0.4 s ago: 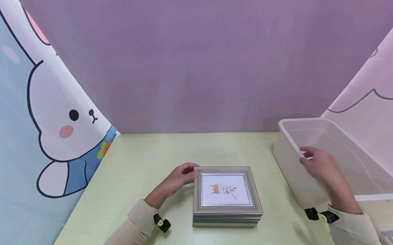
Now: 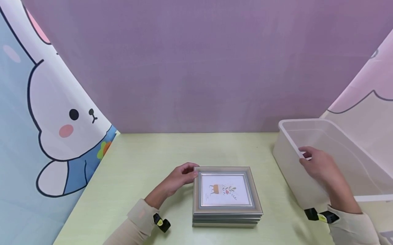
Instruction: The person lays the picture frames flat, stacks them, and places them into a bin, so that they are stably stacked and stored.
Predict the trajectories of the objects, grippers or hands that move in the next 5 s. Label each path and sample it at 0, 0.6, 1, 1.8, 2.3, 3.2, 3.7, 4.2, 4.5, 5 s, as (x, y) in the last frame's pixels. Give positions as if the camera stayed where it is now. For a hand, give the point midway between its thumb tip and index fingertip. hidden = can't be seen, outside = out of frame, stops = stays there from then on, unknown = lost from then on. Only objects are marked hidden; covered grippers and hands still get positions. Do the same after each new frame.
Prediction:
translucent white plastic bin: (332, 163) (316, 160) (300, 152) (270, 145) (249, 139) (219, 135) stops
left hand: (198, 171) (198, 171) (198, 171) (197, 172) (197, 171) (197, 171) (197, 171) (193, 174) (192, 177) (192, 181)
right hand: (300, 154) (290, 156) (281, 156) (263, 153) (248, 150) (224, 149) (229, 145) (251, 162) (249, 174) (251, 183)

